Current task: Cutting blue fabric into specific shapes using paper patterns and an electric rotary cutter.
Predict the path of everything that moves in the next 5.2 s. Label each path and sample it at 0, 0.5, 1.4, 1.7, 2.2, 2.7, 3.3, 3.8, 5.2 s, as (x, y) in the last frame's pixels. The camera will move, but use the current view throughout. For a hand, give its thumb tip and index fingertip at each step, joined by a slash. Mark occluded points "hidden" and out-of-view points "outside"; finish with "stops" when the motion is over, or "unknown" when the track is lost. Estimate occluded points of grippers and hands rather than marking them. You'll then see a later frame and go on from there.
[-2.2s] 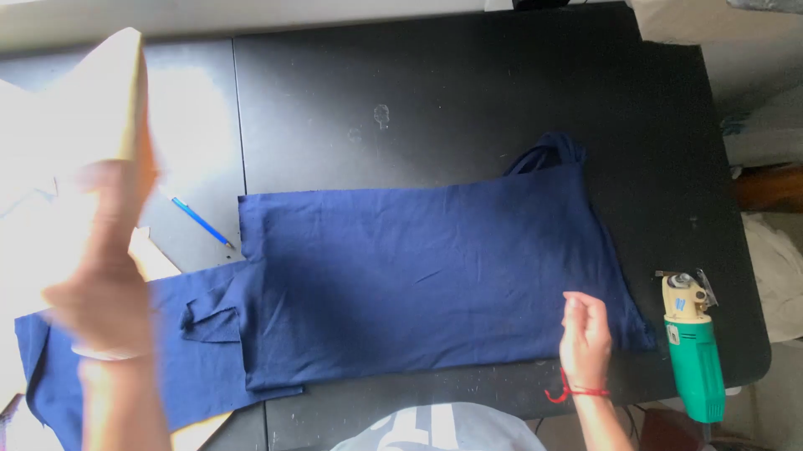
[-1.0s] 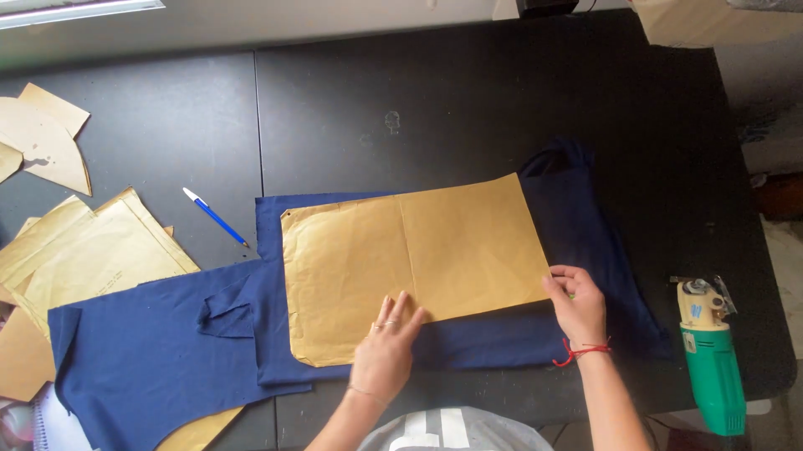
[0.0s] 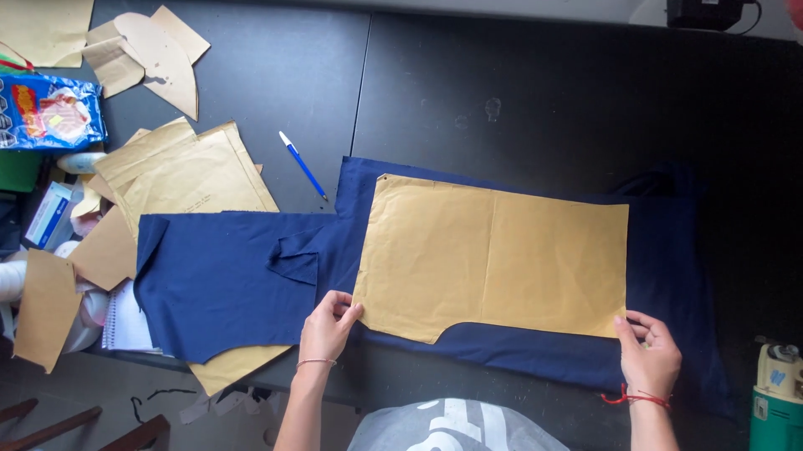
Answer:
small green tailor's chalk: hidden hidden (630, 328) (398, 279) (404, 214) (382, 195) (384, 198) (337, 309) (388, 167)
left hand: (359, 306)/(354, 310) (358, 308)/(352, 321) (375, 317)/(383, 310) (394, 336)/(393, 302) (418, 347)/(395, 299) (408, 337)/(395, 308) (386, 345)/(393, 310) (400, 338)/(394, 307) (391, 261)/(393, 257)
right hand: (620, 319)/(628, 315) (619, 320)/(627, 317) (608, 322)/(615, 307) (398, 288)/(404, 278) (406, 218)/(405, 218) (384, 196)/(383, 194) (386, 200)/(385, 198) (344, 304)/(335, 306) (388, 170)/(387, 165)

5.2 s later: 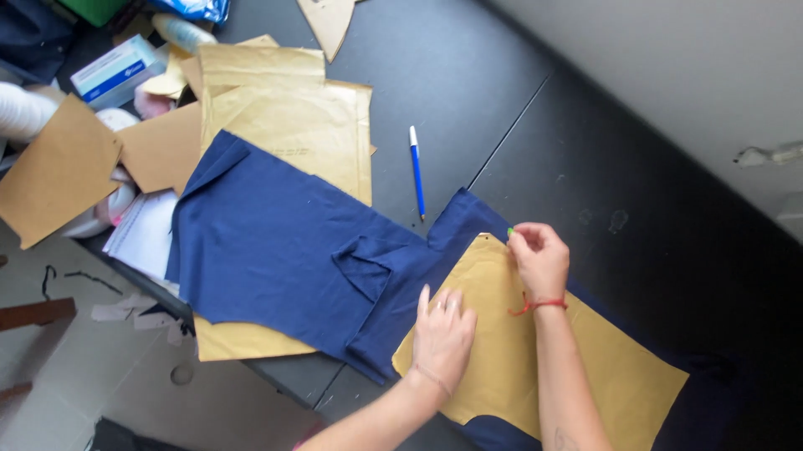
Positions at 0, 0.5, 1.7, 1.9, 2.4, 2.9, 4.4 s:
small green tailor's chalk: (511, 232) (517, 254) (687, 379) (685, 374) outside outside outside
left hand: (465, 323)/(467, 319) (489, 315)/(503, 255) (634, 401)/(658, 395) (653, 449)/(684, 392) outside/(709, 402) (516, 403)/(527, 408) (465, 424)/(485, 377)
right hand: (510, 235)/(510, 229) (525, 260)/(524, 251) (711, 394)/(711, 387) (707, 390)/(707, 384) outside outside outside

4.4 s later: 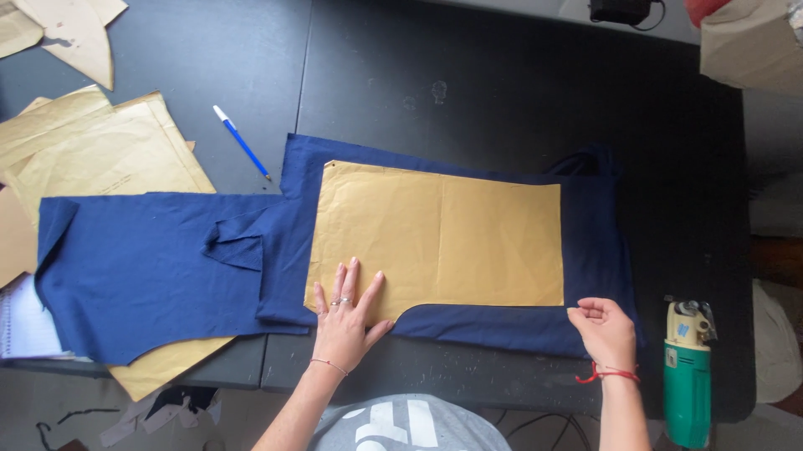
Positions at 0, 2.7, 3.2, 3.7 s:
smaller blue fabric piece: (148, 273) (104, 241) (102, 257) (102, 257)
green electric rotary cutter: (686, 370) hidden hidden (453, 395)
small green tailor's chalk: (570, 309) (640, 299) stops
left hand: (391, 324)/(382, 275) (56, 297)/(3, 313) (203, 314)/(182, 284) (262, 333)/(268, 306)

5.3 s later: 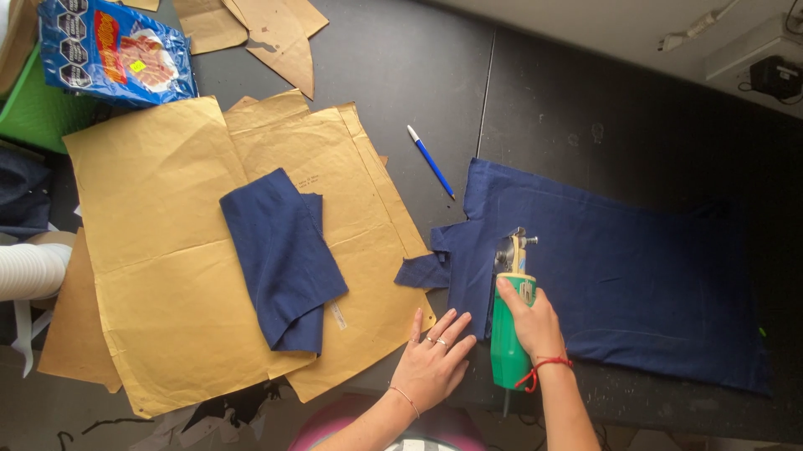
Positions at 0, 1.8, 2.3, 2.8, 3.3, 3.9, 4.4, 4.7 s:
green electric rotary cutter: (512, 307) outside outside (769, 424) (773, 383) (772, 317) (767, 270) (757, 245)
left hand: (464, 358)/(471, 341) (417, 431)/(422, 440) (693, 388)/(716, 386) (720, 379)/(738, 379) (712, 386)/(727, 381) (713, 383)/(726, 381) (709, 384)/(723, 381) (709, 383)/(715, 382)
right hand: (501, 280)/(510, 297) outside (756, 447)/(739, 443) (762, 417)/(757, 420) (764, 372)/(757, 372) (766, 300)/(752, 301) (763, 257)/(744, 262) (754, 231)/(739, 242)

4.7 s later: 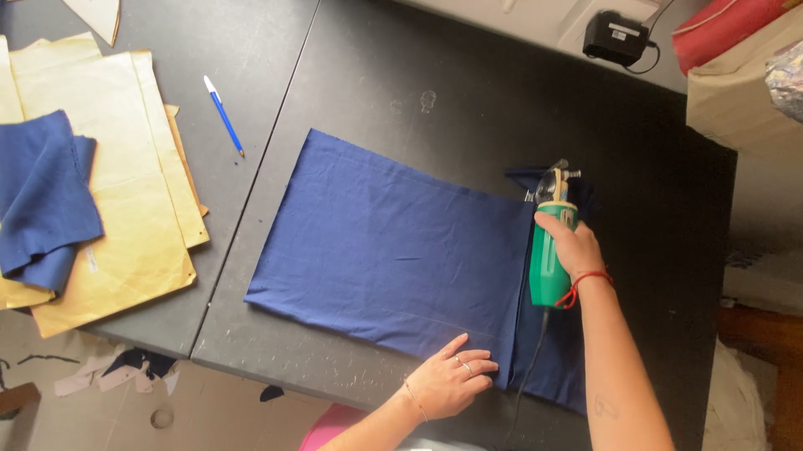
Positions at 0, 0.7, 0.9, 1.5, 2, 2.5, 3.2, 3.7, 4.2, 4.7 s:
green electric rotary cutter: (552, 234) (583, 375) (572, 363) (519, 344) (464, 328) (402, 306) (361, 313) (373, 343) (330, 342) (267, 329)
narrow blue fabric offcut: hidden hidden hidden hidden hidden (403, 350) (343, 407) (315, 394) (317, 398) (296, 393)
left hand: (475, 384)/(482, 383) (477, 399)/(496, 378) (476, 395)/(494, 379) (477, 387)/(484, 380) (477, 376)/(485, 376) (476, 386)/(486, 383) (395, 408)/(405, 404) (334, 376)/(321, 364) (336, 385)/(327, 377) (322, 412)/(321, 408)
right hand: (541, 217)/(544, 231) (570, 398)/(573, 374) (557, 388)/(557, 363) (510, 372)/(516, 344) (455, 353)/(466, 325) (392, 334)/(403, 305) (362, 342)/(365, 308) (359, 365)/(370, 335) (309, 359)/(328, 332) (241, 343)/(272, 321)

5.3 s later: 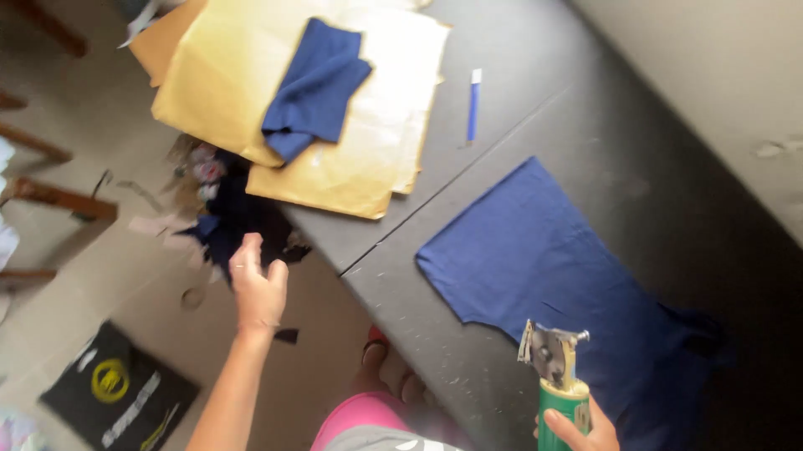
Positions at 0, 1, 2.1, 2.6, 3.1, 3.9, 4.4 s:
large blue fabric panel: (546, 282) (516, 304) (472, 283) stops
green electric rotary cutter: (560, 395) outside outside (634, 450) (620, 414) (610, 363) (604, 343)
left hand: (280, 267)/(264, 248) (448, 346)/(470, 358) (564, 408)/(584, 408) (562, 412)/(583, 409) (559, 413)/(581, 410) (559, 419)/(571, 411) (563, 395)/(574, 394)
right hand: (546, 412)/(549, 390) outside outside (610, 450)/(614, 429) (599, 409)/(601, 392) (587, 356)/(589, 350) (582, 339)/(587, 336)

